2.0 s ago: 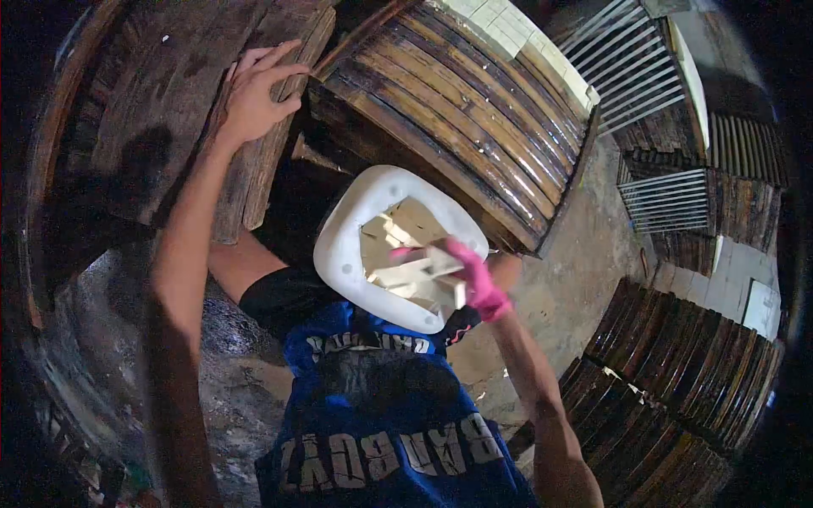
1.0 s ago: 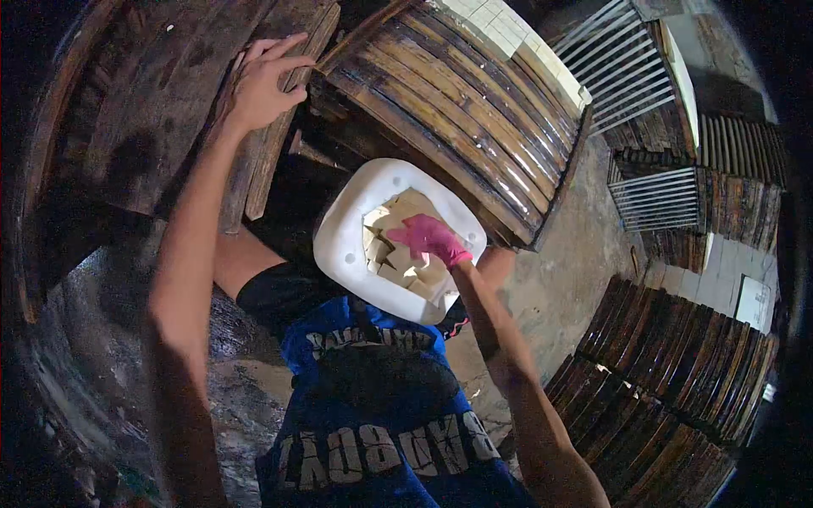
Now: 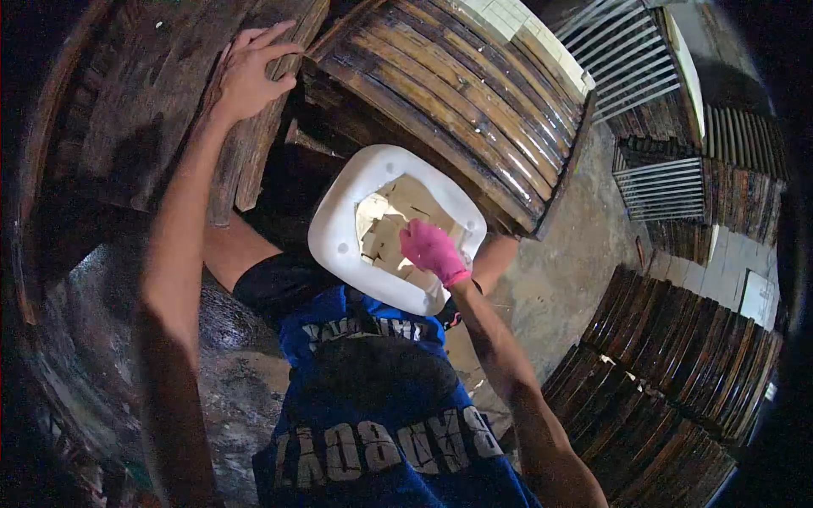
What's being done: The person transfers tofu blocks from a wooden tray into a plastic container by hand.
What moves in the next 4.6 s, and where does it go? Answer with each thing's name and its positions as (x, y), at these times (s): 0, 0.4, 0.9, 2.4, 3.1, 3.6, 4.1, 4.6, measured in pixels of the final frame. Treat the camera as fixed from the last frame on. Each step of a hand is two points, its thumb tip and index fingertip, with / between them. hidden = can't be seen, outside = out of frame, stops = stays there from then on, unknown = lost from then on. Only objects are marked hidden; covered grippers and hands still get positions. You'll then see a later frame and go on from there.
stack of white tofu blocks: (555, 51) (555, 51) (555, 51) (484, 221) (404, 221) hidden hidden hidden
small handful of tofu blocks: (493, 13) (493, 13) (493, 13) (493, 13) (493, 13) (493, 13) (493, 13) outside
right hand: (404, 238)/(412, 234) (400, 240)/(410, 234) (380, 225)/(377, 213) (523, 214)/(488, 194) (405, 187)/(391, 184) (408, 207)/(409, 205) (454, 84)/(454, 91) outside

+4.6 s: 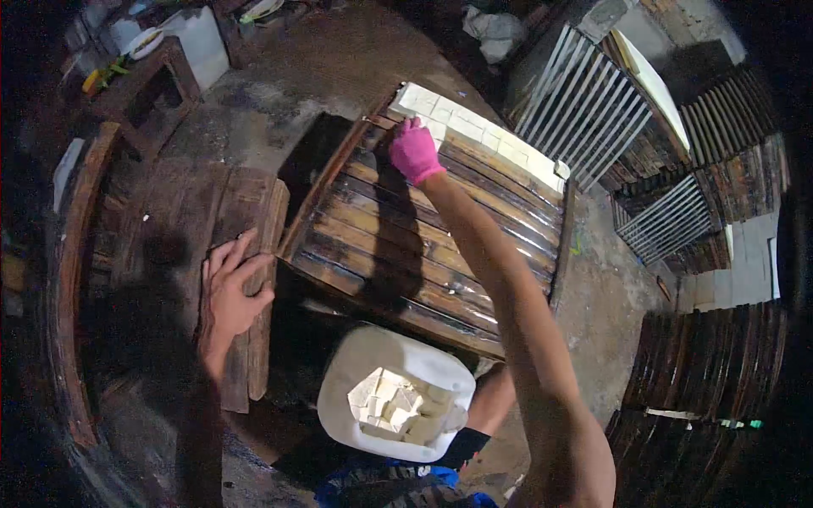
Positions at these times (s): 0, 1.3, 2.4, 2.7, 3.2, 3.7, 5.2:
small handful of tofu blocks: (426, 130) (447, 198) (501, 308) (422, 423) (431, 390) hidden hidden
right hand: (397, 144)/(404, 133) (432, 210)/(435, 179) (493, 330)/(483, 297) (408, 427)/(399, 401) (406, 374)/(423, 367) (425, 389)/(427, 385) (493, 360)/(487, 343)

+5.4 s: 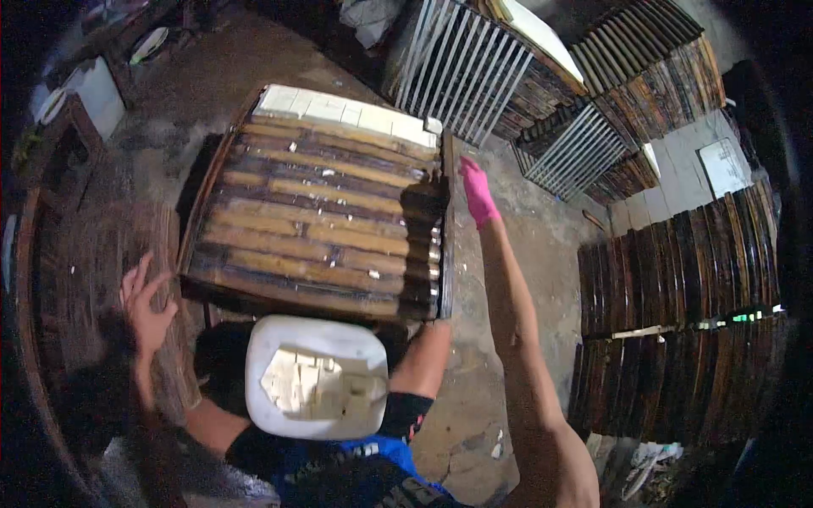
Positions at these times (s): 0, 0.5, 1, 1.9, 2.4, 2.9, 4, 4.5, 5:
stack of white tofu blocks: (404, 127) (404, 127) (413, 129) (388, 347) (320, 403) (335, 403) (335, 389) (335, 389) hidden
right hand: (461, 164)/(456, 154) (430, 122)/(429, 119) (434, 116)/(416, 119) (431, 304)/(380, 306) (352, 352)/(336, 361) (356, 342)/(344, 367) (348, 378)/(340, 369) (344, 374)/(335, 364) (324, 384)/(312, 377)

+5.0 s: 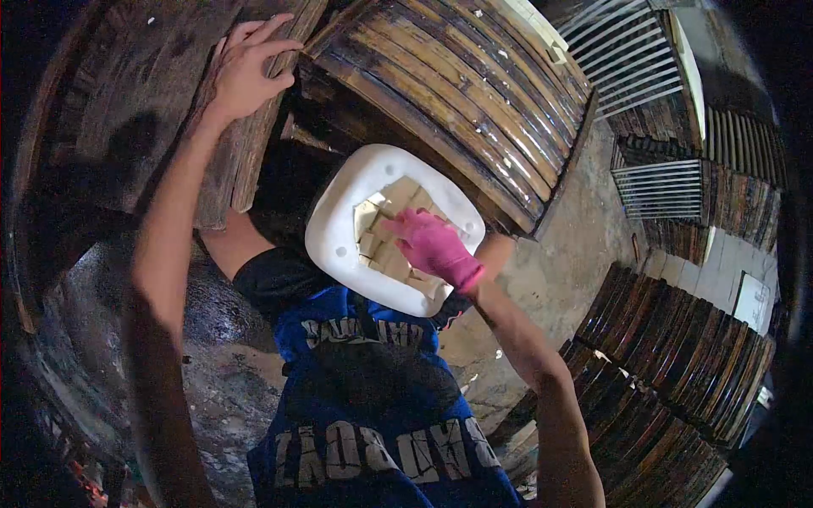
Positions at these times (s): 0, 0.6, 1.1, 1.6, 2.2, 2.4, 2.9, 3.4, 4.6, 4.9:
stack of white tofu blocks: (550, 25) (550, 25) (550, 25) (530, 28) (556, 64) (542, 148) (415, 239) (392, 239) (403, 235) (406, 234)
left hand: (282, 73)/(296, 43) (282, 75)/(298, 44) (281, 74)/(302, 44) (299, 76)/(313, 41) (284, 84)/(298, 46) (281, 73)/(302, 40) (279, 76)/(299, 44) stops
right hand: (405, 245)/(395, 231) (398, 275)/(387, 267) (563, 70)/(558, 74) (552, 34)/(552, 35) (547, 70)/(560, 65) (582, 149)/(544, 130) (462, 260)/(442, 248) (373, 227)/(377, 222) (374, 244)/(372, 210) (359, 259)/(348, 224)

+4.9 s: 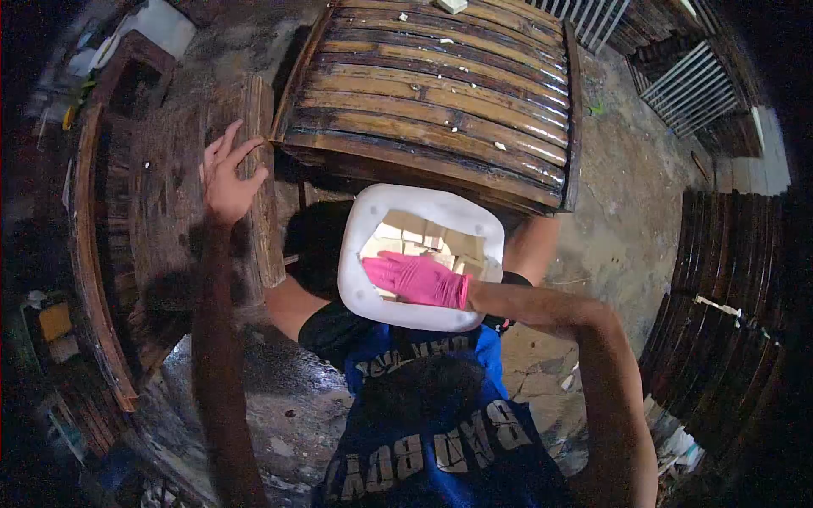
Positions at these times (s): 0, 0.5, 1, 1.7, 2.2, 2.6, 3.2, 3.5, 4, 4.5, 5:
single white tofu block: (451, 5) (451, 5) (451, 5) (451, 5) (451, 5) (451, 5) outside outside hidden hidden hidden
stack of white tofu blocks: outside outside outside outside outside outside outside outside outside outside (483, 156)
right hand: (385, 295)/(363, 268) (393, 289)/(376, 259) (403, 302)/(380, 275) (385, 273)/(372, 248) (385, 275)/(395, 285) (438, 126)/(444, 142) outside outside outside outside (537, 135)/(489, 127)

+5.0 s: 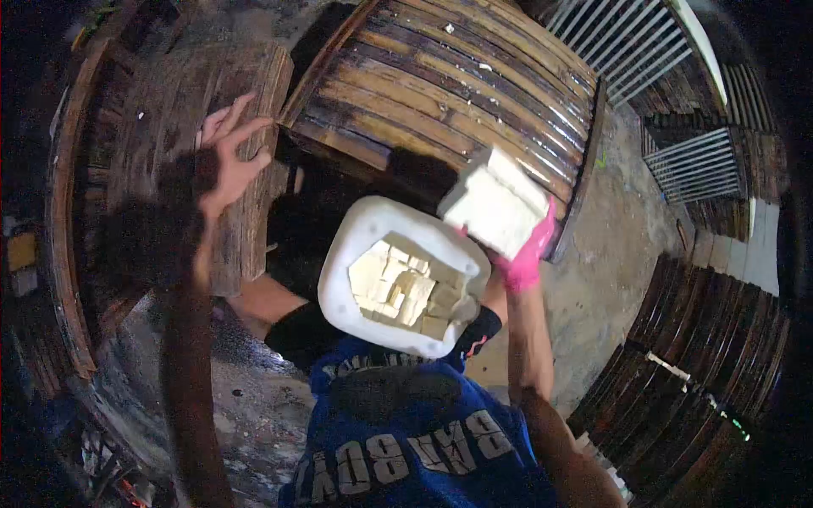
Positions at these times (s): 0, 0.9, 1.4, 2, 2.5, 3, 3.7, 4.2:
stack of white tofu blocks: (495, 203) (406, 287) (409, 295) stops
small handful of tofu blocks: outside outside outside outside outside outside outside (448, 46)
right hand: (551, 195)/(507, 173) (381, 287)/(400, 277) (413, 284)/(420, 267) (440, 299)/(446, 292) (414, 305)/(415, 290) (435, 9)/outside (427, 1)/outside (434, 61)/(427, 25)

